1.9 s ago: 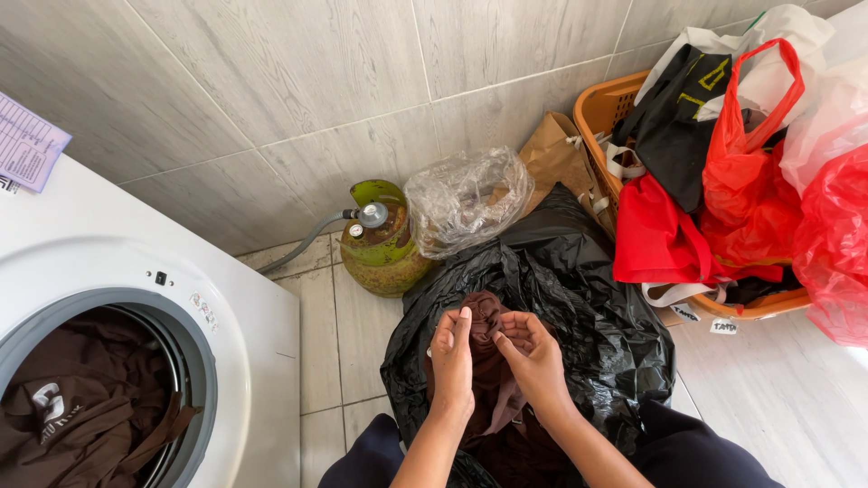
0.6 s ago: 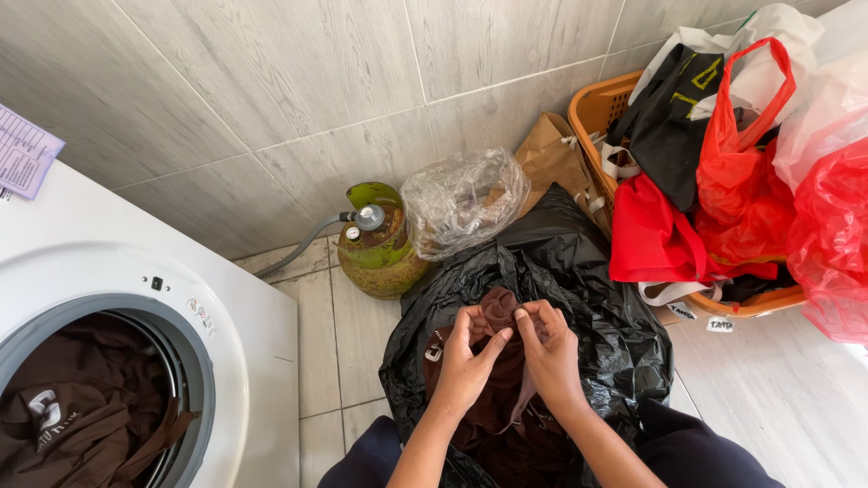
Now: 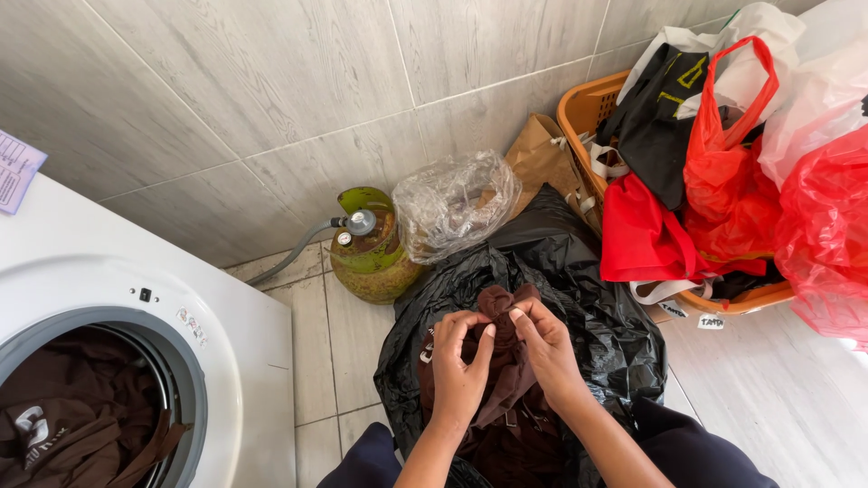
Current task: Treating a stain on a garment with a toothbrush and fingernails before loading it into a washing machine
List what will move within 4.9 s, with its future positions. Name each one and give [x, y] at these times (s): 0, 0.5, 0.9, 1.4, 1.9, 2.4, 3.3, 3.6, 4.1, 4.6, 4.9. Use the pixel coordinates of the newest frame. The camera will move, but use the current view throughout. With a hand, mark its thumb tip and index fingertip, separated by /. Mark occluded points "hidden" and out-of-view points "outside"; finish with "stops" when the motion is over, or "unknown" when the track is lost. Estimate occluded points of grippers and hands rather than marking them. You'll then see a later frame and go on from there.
brown garment: [502, 359] [495, 364] [486, 373] [485, 371] [498, 373] stops
left hand: [495, 333]/[490, 323] [486, 327]/[479, 331] [471, 324]/[477, 345] [468, 320]/[472, 338] [490, 339]/[487, 326] [473, 330]/[468, 325] [491, 333]/[486, 328] [487, 333]/[489, 333] [480, 334]/[478, 333] [476, 328]/[479, 327] [487, 329]/[480, 325]
right hand: [515, 315]/[507, 322] [504, 322]/[497, 333] [502, 324]/[495, 325] [491, 333]/[492, 320] [511, 323]/[501, 329] [513, 323]/[507, 332] [507, 323]/[500, 327] [508, 322]/[502, 331] [494, 332]/[493, 323] [503, 329]/[496, 320] [509, 330]/[504, 318]

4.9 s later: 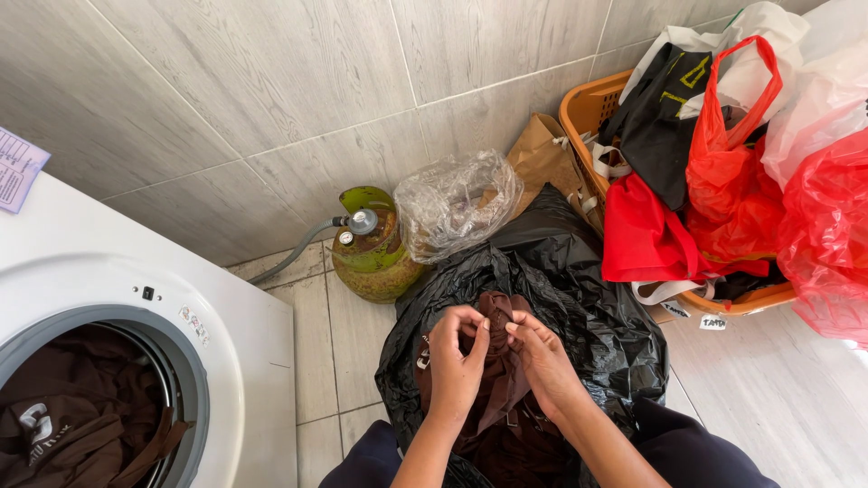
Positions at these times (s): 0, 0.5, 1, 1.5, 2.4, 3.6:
brown garment: [498, 369] [497, 369] [494, 376] [493, 373] [467, 369] [459, 378]
left hand: [489, 327]/[482, 323] [491, 328]/[486, 326] [481, 331]/[475, 336] [481, 331]/[473, 331] [431, 336]/[425, 334] [422, 329]/[428, 331]
right hand: [511, 329]/[507, 317] [504, 331]/[497, 321] [496, 340]/[490, 332] [495, 338]/[493, 325] [500, 350]/[493, 337] [464, 332]/[459, 340]

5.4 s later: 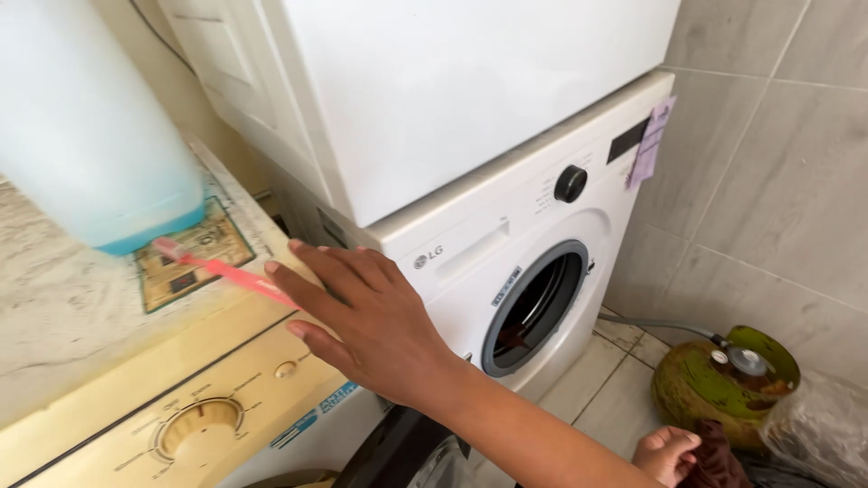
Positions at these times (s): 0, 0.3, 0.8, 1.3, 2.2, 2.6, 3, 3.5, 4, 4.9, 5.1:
brown garment: hidden [737, 475] outside outside outside outside outside outside outside outside outside
pink toothbrush: [231, 274] [279, 267] [634, 471] outside [756, 449] [802, 465] [819, 486] outside [812, 476] [799, 472] [826, 479]
right hand: [302, 325]/[283, 266] [336, 320]/[324, 287] outside outside [782, 484]/[750, 477] outside outside outside outside outside outside

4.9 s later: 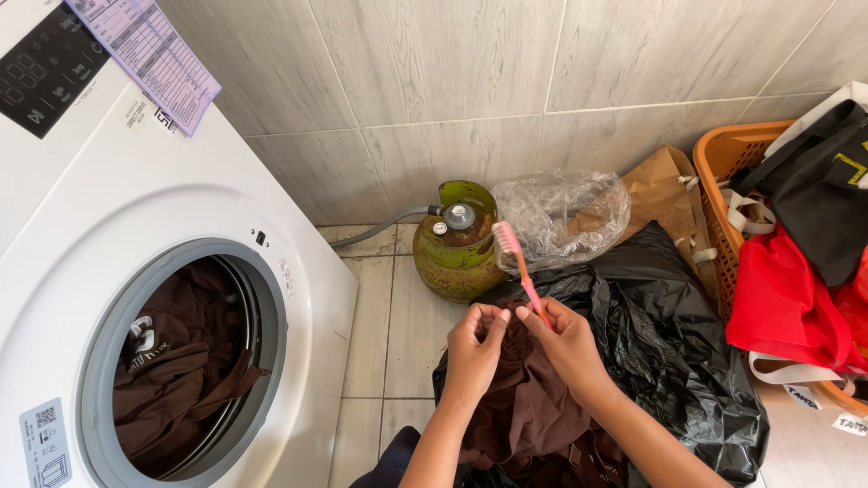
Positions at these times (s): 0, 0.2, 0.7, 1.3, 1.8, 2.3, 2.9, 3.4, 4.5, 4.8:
pink toothbrush: [525, 279] [542, 269] [557, 268] [512, 286] [528, 315] [555, 302] [567, 308] [555, 324] [577, 298] [582, 298]
left hand: [504, 317]/[503, 322] [511, 318]/[506, 326] [510, 320]/[509, 324] [468, 304]/[478, 303] [472, 307]/[480, 307] [482, 305]/[487, 307] [487, 311]/[491, 314] [481, 309]/[485, 313] [493, 318]/[494, 322] [498, 318]/[499, 324]
right hand: [524, 315]/[522, 321] [533, 312]/[529, 313] [537, 309]/[533, 307] [538, 324]/[531, 307] [557, 343]/[556, 338] [579, 326]/[581, 319] [595, 325]/[599, 321] [588, 333]/[593, 324] [601, 315]/[605, 307] [604, 314]/[610, 310]

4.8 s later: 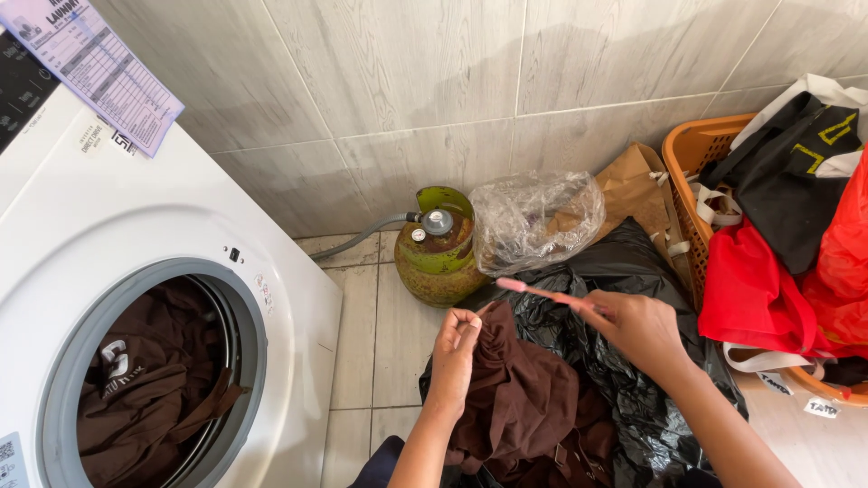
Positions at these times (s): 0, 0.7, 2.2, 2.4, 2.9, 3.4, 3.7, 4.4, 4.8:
brown garment: [515, 390] [516, 401] [510, 397] [512, 400] [507, 404] [503, 398] [499, 399] [493, 407] [490, 403]
pink toothbrush: [557, 297] [514, 284] [555, 279] [546, 283] [534, 278] [528, 278] [517, 277] [500, 288] [500, 291]
left hand: [476, 320]/[477, 326] [508, 330]/[497, 336] [498, 342]/[493, 332] [497, 346]/[497, 339] [493, 325]/[488, 333] [479, 322]/[488, 332] [470, 319]/[482, 331] [469, 318]/[469, 329] [463, 318]/[465, 325]
right hand: [579, 311]/[584, 307] [517, 329]/[511, 329] [529, 315]/[527, 316] [521, 318]/[517, 319] [510, 321]/[505, 319] [502, 322]/[498, 324] [496, 322]/[492, 322] [484, 332]/[480, 327] [484, 335]/[480, 330]

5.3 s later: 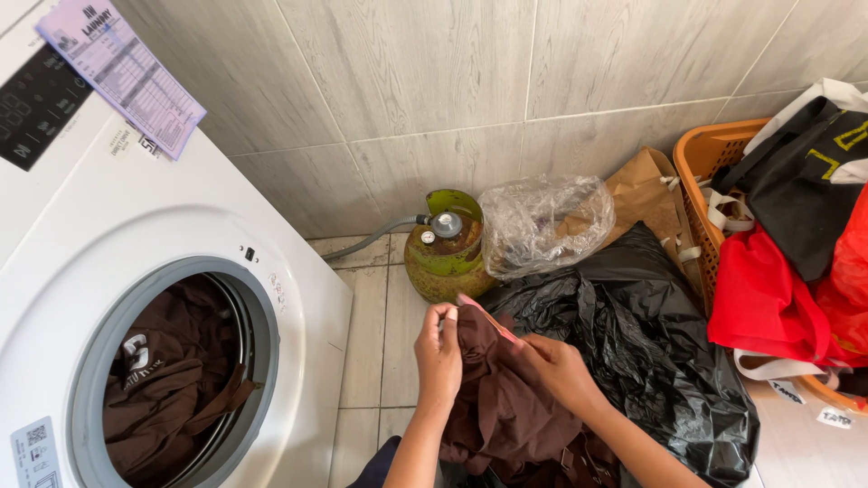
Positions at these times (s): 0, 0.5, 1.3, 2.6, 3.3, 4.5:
brown garment: [505, 396] [497, 397] [481, 317] [557, 375] [551, 420] [549, 437]
left hand: [455, 314]/[462, 315] [438, 312]/[446, 311] [427, 297]/[427, 302] [499, 356]/[489, 326] [505, 323]/[516, 319] [513, 361]/[509, 356]

